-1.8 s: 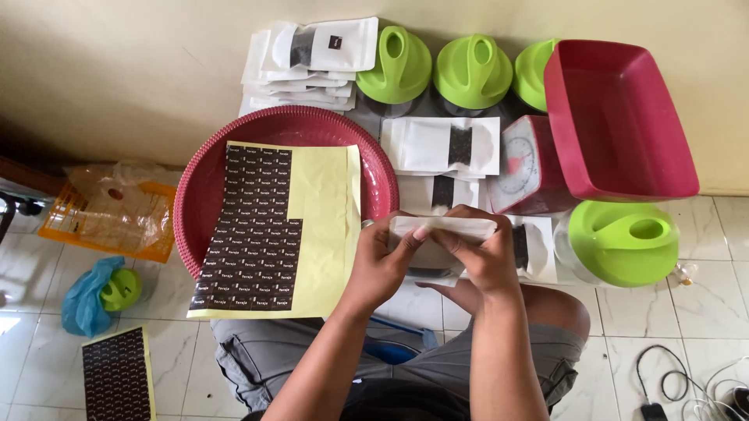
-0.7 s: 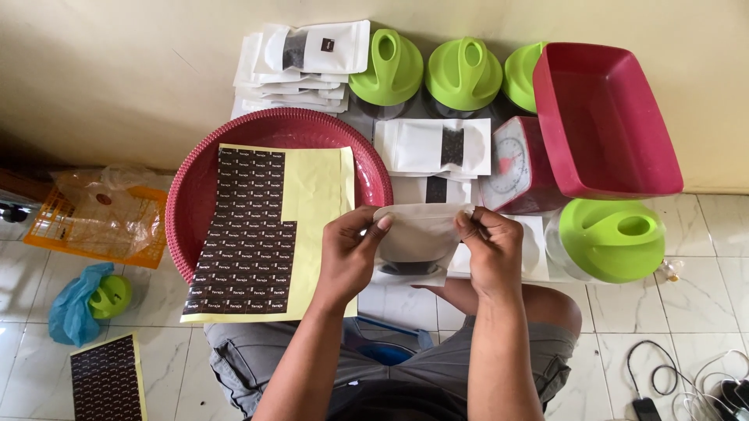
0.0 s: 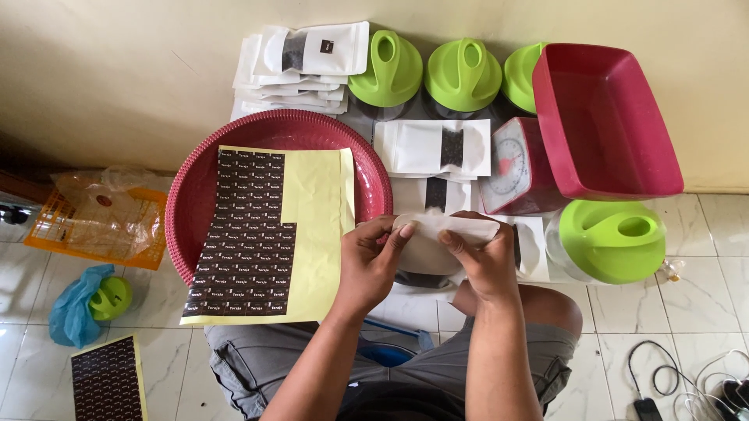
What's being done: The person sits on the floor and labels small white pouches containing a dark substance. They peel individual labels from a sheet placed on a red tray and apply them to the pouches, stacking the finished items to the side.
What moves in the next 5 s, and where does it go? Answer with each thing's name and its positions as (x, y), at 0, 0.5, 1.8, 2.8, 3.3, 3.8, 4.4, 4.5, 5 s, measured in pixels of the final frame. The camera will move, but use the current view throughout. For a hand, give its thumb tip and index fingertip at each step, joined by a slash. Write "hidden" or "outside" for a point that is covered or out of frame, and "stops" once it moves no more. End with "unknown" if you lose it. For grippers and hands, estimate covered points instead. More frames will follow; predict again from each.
white pouch with dark window: (431, 248) (430, 248) (431, 241) (429, 245) (450, 187) (444, 189) stops
left hand: (410, 228)/(415, 234) (426, 238)/(422, 237) (390, 222)/(399, 226) (401, 221)/(414, 230) (369, 201)/(350, 175) (317, 208)/(315, 192) (295, 248)/(275, 212) (296, 249)/(272, 211) (297, 241)/(276, 212)
right hand: (433, 228)/(439, 230) (416, 229)/(419, 241) (474, 222)/(471, 236) (466, 227)/(456, 235) (466, 209)/(477, 195) (459, 211)/(461, 194) (349, 214)/(328, 186) (333, 217)/(313, 189) (315, 226)/(295, 198)

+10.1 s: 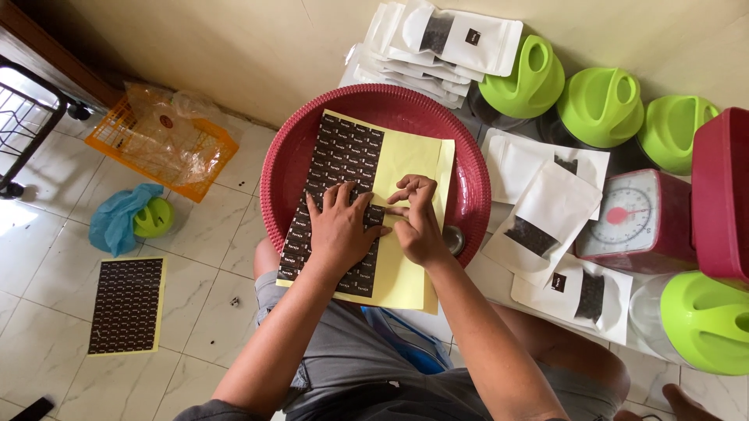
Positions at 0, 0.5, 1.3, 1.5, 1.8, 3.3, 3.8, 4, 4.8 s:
small black label: (374, 215) (374, 215) (374, 215) (375, 216) (376, 215) (404, 197) (547, 229) (562, 232) (561, 236)
left hand: (382, 233)/(369, 197) (380, 233)/(370, 198) (383, 233)/(373, 199) (382, 232)/(373, 202) (383, 232)/(373, 205) (380, 228)/(364, 203) (382, 221)/(367, 204) (415, 235)/(406, 211) (540, 235)/(521, 192)
right hand: (404, 228)/(407, 192) (401, 234)/(395, 199) (405, 223)/(406, 189) (405, 223)/(404, 189) (403, 223)/(400, 190) (410, 199)/(411, 193) (558, 234)/(562, 231) (574, 239)/(578, 236) (574, 239)/(574, 239)

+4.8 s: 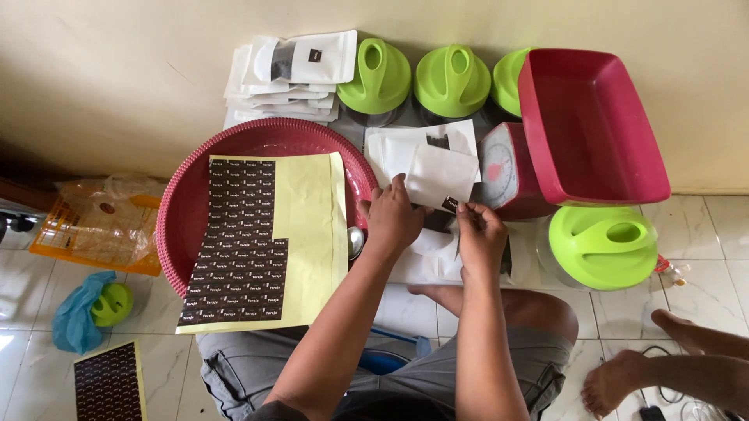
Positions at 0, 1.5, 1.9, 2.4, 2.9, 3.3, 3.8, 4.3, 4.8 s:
white pouch with dark window: (438, 187) (419, 221) (419, 222) (421, 224) (421, 225) (420, 226) (422, 228) (414, 226) (416, 225)
small black label: (451, 205) (419, 222) stops
left hand: (427, 210)/(402, 177) (395, 211)/(408, 203) (407, 216)/(412, 206) (414, 219)/(412, 209) (417, 221)/(410, 208) (416, 221)/(409, 210) (415, 218)/(416, 211) (423, 217)/(412, 212) (421, 225)/(412, 209)
right hand: (460, 204)/(463, 204) (432, 222)/(458, 225) (431, 223)/(458, 228) (429, 222)/(457, 232) (429, 222)/(454, 237) (431, 223)/(455, 239) (419, 221)/(439, 218) (407, 226)/(420, 215) (414, 223)/(424, 217)

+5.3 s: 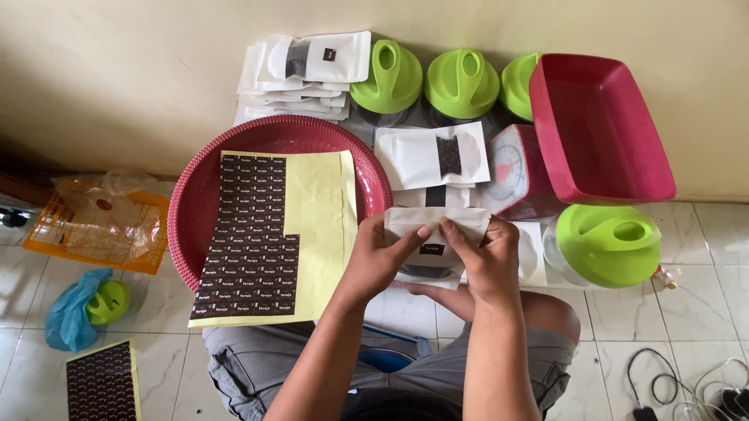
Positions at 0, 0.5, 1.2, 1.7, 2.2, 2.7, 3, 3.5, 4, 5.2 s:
white pouch with dark window: (433, 246) (429, 244) (434, 237) (425, 235) (404, 229) (414, 219) (413, 219) (410, 219) (379, 177) (327, 52)
small black label: (432, 249) (425, 250) (434, 238) (425, 238) (403, 231) (415, 218) (414, 219) (411, 219) (377, 168) (310, 48)
left hand: (442, 227)/(439, 221) (436, 221)/(434, 215) (405, 207)/(414, 209) (392, 205)/(410, 212) (391, 206)/(394, 202) (380, 194)/(385, 196) (368, 194)/(383, 193) (369, 195)/(384, 197) (323, 163)/(332, 154) (228, 170)/(223, 162)
right hand: (439, 222)/(442, 228) (424, 218)/(425, 224) (472, 202)/(475, 226) (413, 209)/(422, 215) (389, 200)/(398, 203) (448, 185)/(450, 195) (462, 182)/(456, 202) (460, 184)/(459, 208) (421, 221)/(420, 206) (380, 61)/(418, 51)

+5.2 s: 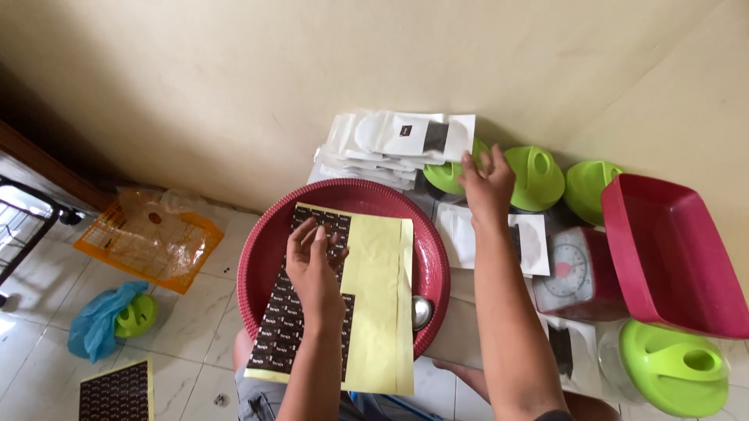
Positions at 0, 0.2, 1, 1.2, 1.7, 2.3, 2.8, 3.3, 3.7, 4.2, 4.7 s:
white pouch with dark window: (564, 353) (564, 353) (564, 353) (564, 353) (564, 353) (555, 349) (553, 357) (525, 328) (546, 327) (503, 322) (515, 314)
left hand: (319, 231)/(312, 220) (326, 236)/(319, 226) (335, 246)/(332, 235) (343, 248)/(342, 238) (424, 265)/(421, 260) (521, 347)/(507, 328) (516, 348)/(506, 327) (471, 304)/(467, 291) (524, 355)/(499, 300) (489, 306)/(486, 293) (517, 321)/(496, 304)
right hand: (466, 153)/(498, 147) (458, 170)/(472, 157) (421, 158)/(423, 147) (425, 165)/(426, 152) (486, 246)/(489, 236) (530, 351)/(545, 330) (531, 387)/(533, 356) (533, 360)/(530, 348) (546, 361)/(547, 342) (528, 346)/(551, 316) (528, 315)/(521, 333)

